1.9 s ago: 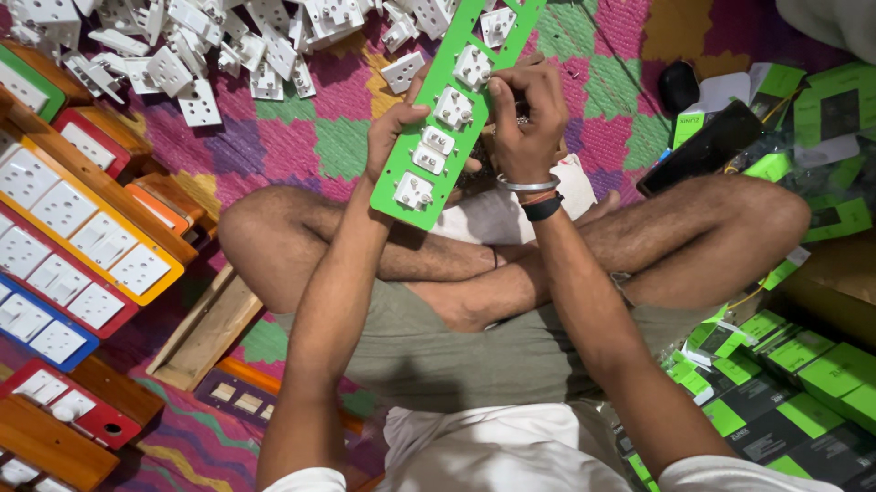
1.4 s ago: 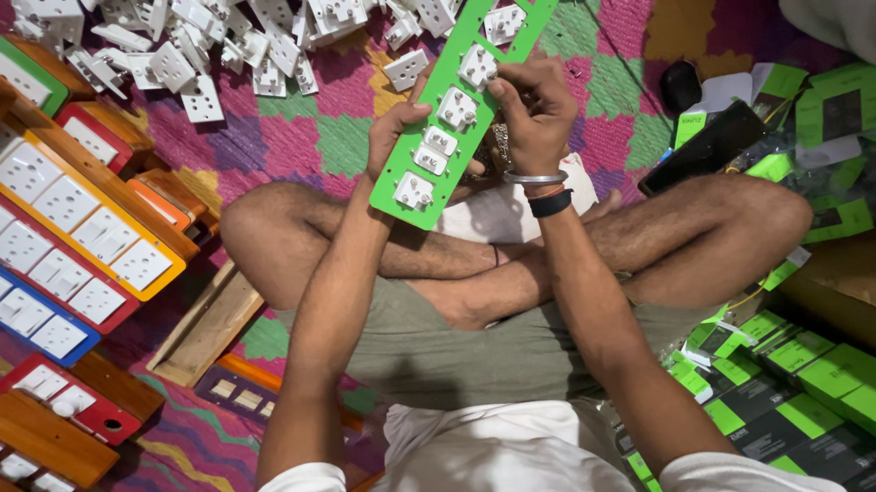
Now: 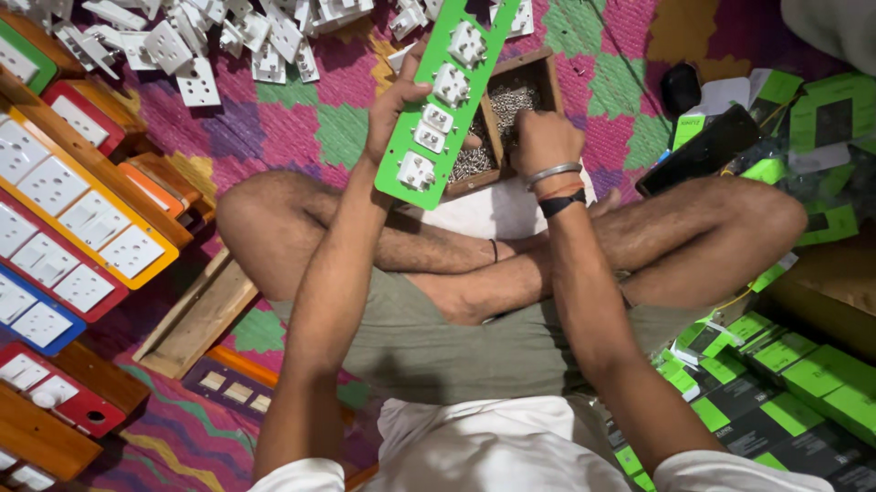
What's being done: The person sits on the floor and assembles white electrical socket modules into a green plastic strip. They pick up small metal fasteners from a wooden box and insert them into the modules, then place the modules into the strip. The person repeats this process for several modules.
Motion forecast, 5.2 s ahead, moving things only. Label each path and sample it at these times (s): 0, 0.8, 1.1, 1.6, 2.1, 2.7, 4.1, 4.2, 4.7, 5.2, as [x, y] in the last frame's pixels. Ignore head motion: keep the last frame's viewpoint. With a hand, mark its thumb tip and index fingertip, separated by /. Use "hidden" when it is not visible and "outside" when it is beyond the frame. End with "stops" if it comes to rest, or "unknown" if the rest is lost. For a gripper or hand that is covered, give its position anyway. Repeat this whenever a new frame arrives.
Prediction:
green plastic strip: [449, 90] [491, 113] [490, 112] [486, 103] [492, 110] [498, 110] [352, 20] [342, 1] [368, 19] [452, 92]
white switch module: hidden hidden hidden hidden hidden hidden hidden hidden outside [528, 92]
left hand: [422, 88]/[439, 31] [480, 138]/[501, 83] [479, 135]/[498, 80] [476, 135]/[493, 81] [480, 136]/[496, 82] [482, 139]/[500, 84] [385, 66]/outside [374, 49]/outside [395, 62]/outside [427, 129]/[437, 39]
right hand: [523, 137]/[524, 129] [523, 89]/[523, 85] [519, 91]/[520, 88] [514, 87]/[518, 80] [514, 85]/[523, 85] [522, 80]/[540, 80] [528, 23]/[521, 27] outside outside [549, 84]/[552, 75]

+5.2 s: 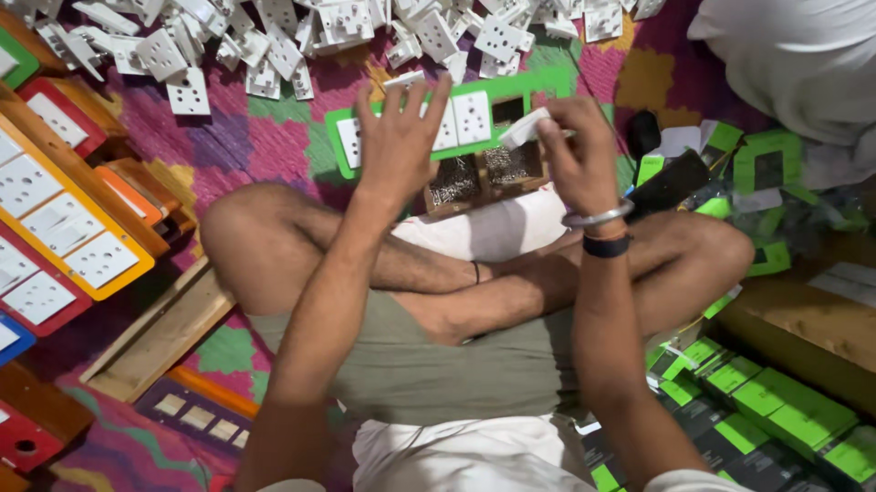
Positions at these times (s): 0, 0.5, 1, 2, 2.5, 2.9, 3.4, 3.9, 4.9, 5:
green plastic strip: [449, 123] [463, 137] [462, 132] [464, 137] [465, 140] [466, 141] [462, 133] [441, 130] [428, 123] [427, 122]
white switch module: [523, 128] [512, 135] [509, 123] [511, 131] [514, 138] [514, 136] [512, 123] [487, 118] [468, 107] [468, 108]
white switch module: hidden hidden hidden [560, 101] [537, 138] [531, 134] [530, 119] [507, 112] [487, 101] [487, 102]
left hand: [422, 156]/[440, 75] [435, 160]/[460, 89] [436, 169]/[452, 87] [435, 165]/[458, 92] [441, 170]/[465, 94] [438, 167]/[463, 95] [437, 165]/[452, 87] [461, 164]/[446, 81] [442, 150]/[436, 73] [441, 152]/[437, 74]
right hand: [543, 122]/[545, 115] [520, 125]/[527, 103] [516, 118]/[522, 109] [560, 120]/[566, 91] [557, 147]/[531, 136] [523, 137]/[542, 110] [554, 108]/[573, 91] [558, 105]/[538, 107] [465, 183]/[467, 178] [469, 181]/[471, 174]

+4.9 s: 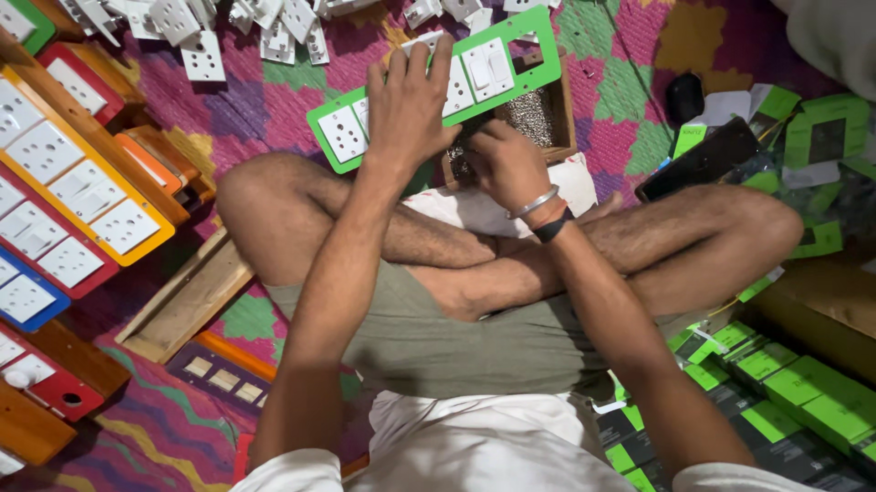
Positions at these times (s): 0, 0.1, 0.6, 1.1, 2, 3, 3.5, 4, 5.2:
white switch module: [478, 72] [477, 73] [485, 78] [486, 78] [493, 79] [498, 75] [469, 56] [474, 63] [493, 75]
white switch module: [498, 66] [498, 66] [505, 71] [505, 71] [512, 72] [517, 66] [488, 46] [493, 53] [513, 67]
left hand: [450, 121]/[441, 34] [448, 123]/[443, 35] [452, 130]/[452, 39] [457, 130]/[450, 41] [465, 127]/[454, 43] [469, 120]/[460, 36] [454, 113]/[428, 20] [453, 116]/[435, 27] [469, 123]/[455, 39]
right hand: [473, 156]/[476, 150] [478, 153]/[480, 146] [522, 100]/[521, 93] [518, 98]/[520, 93] [526, 93]/[525, 100] [526, 86]/[525, 98] [488, 117]/[494, 120] [479, 149]/[482, 143] [509, 94]/[506, 103]

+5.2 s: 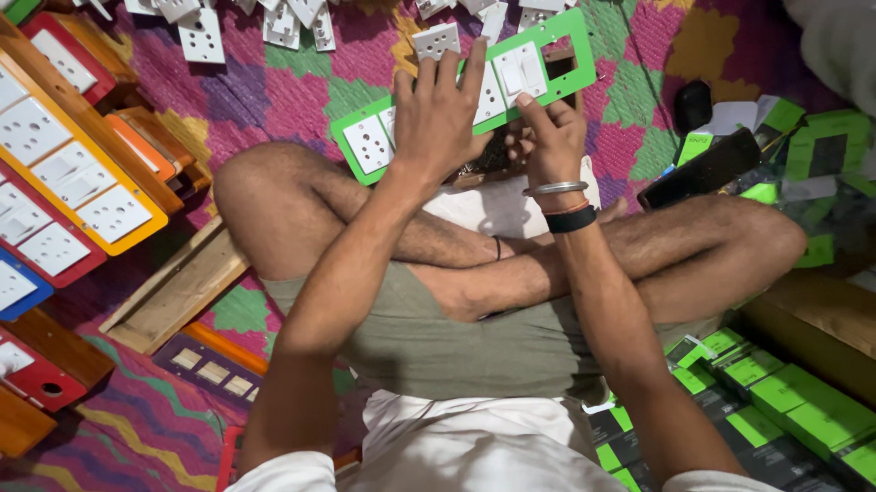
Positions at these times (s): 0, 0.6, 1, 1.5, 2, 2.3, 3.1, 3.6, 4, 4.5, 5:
green plastic strip: [463, 96] [463, 96] [464, 93] [437, 79] [444, 81] [450, 95] [469, 117] [433, 75] [441, 81] [465, 114] [467, 124]
white switch module: [511, 75] [512, 75] [511, 71] [480, 43] [487, 55] [503, 81] [523, 113] [480, 47] [491, 62] [520, 107] [520, 123]
white switch module: [531, 68] [532, 68] [533, 63] [500, 33] [508, 45] [523, 76] [543, 114] [501, 38] [512, 54] [536, 108] [536, 129]
left hand: [482, 123]/[476, 36] [484, 129]/[476, 39] [485, 122]/[474, 33] [462, 99]/[438, 6] [464, 109]/[449, 18] [466, 129]/[474, 36] [476, 142]/[508, 65] [453, 102]/[447, 4] [461, 114]/[460, 19] [473, 142]/[503, 57] [477, 141]/[510, 71]
right hand: [526, 95]/[521, 105] [519, 98]/[514, 109] [522, 94]/[517, 109] [476, 150]/[465, 134] [475, 146]/[489, 138] [526, 121]/[524, 104] [548, 96]/[553, 91] [488, 146]/[484, 125] [482, 151]/[480, 142] [541, 103]/[541, 94] [528, 105]/[536, 100]

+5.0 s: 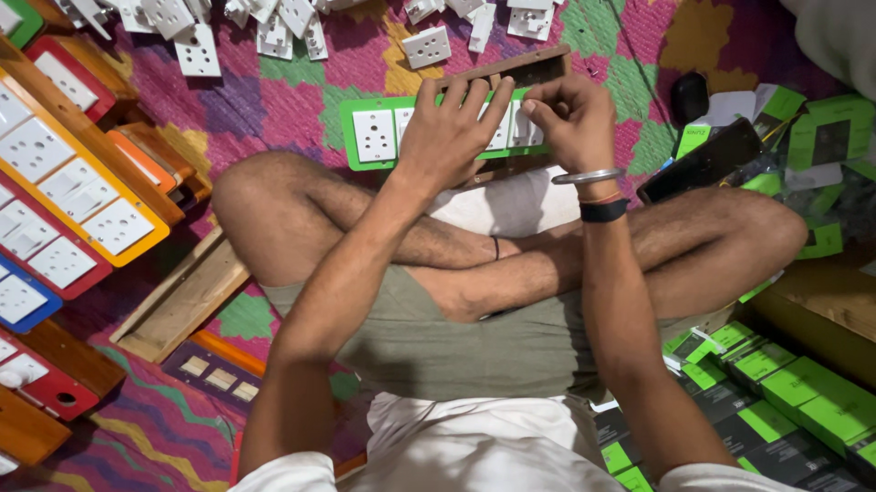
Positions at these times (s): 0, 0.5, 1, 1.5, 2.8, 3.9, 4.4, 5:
green plastic strip: [467, 127] [461, 111] [463, 108] stops
white switch module: [519, 124] [507, 98] [504, 93] stops
white switch module: [535, 130] [527, 92] [524, 85] stops
left hand: [478, 143]/[506, 74] [481, 146]/[479, 55] [494, 74]/[475, 72] [496, 67]/[476, 71] [496, 71]/[474, 74] [497, 75]/[478, 69] stops
right hand: [527, 106]/[535, 101] [583, 81]/[600, 71] [576, 73]/[563, 82] [577, 70]/[563, 75] [577, 72]/[565, 73] [574, 77]/[567, 84] [576, 74]/[567, 74] [572, 75]/[563, 81]

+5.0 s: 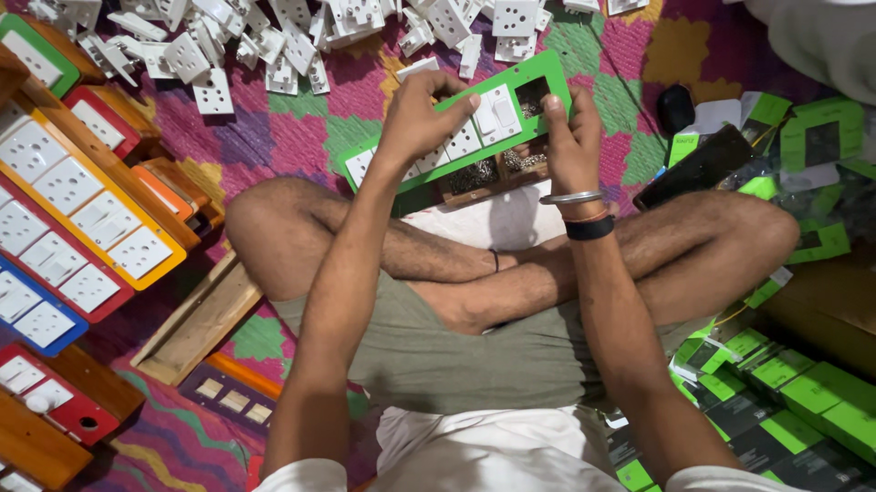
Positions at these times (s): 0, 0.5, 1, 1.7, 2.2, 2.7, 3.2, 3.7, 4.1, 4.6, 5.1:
green plastic strip: [456, 128] [472, 115] [474, 118] [511, 123] [448, 115] [452, 123] [467, 130] [464, 130] [464, 129] [461, 128] [458, 125]
white switch module: [487, 118] [503, 103] [502, 107] [527, 91] [468, 71] [475, 83] [493, 98] [490, 95] [491, 95] [486, 90] [482, 85]
white switch module: [506, 109] [523, 96] [521, 100] [542, 71] [477, 50] [484, 62] [503, 79] [500, 77] [502, 77] [495, 71] [491, 65]
left hand: [477, 101]/[465, 99] [497, 113]/[478, 76] [502, 134]/[478, 77] [502, 167]/[547, 81] [427, 111]/[481, 85] [434, 117]/[484, 85] [453, 129]/[500, 103] [453, 127]/[493, 101] [457, 127]/[490, 122] [443, 115]/[489, 100] [439, 116]/[490, 92]
right hand: [552, 94]/[546, 100] [575, 85]/[564, 84] [571, 83]/[563, 83] [642, 54]/[602, 40] [499, 146]/[499, 142] [528, 104]/[529, 100] [526, 91]/[519, 90] [520, 89]/[516, 89] [519, 90]/[525, 94] [520, 108]/[518, 81] [518, 128]/[515, 89]

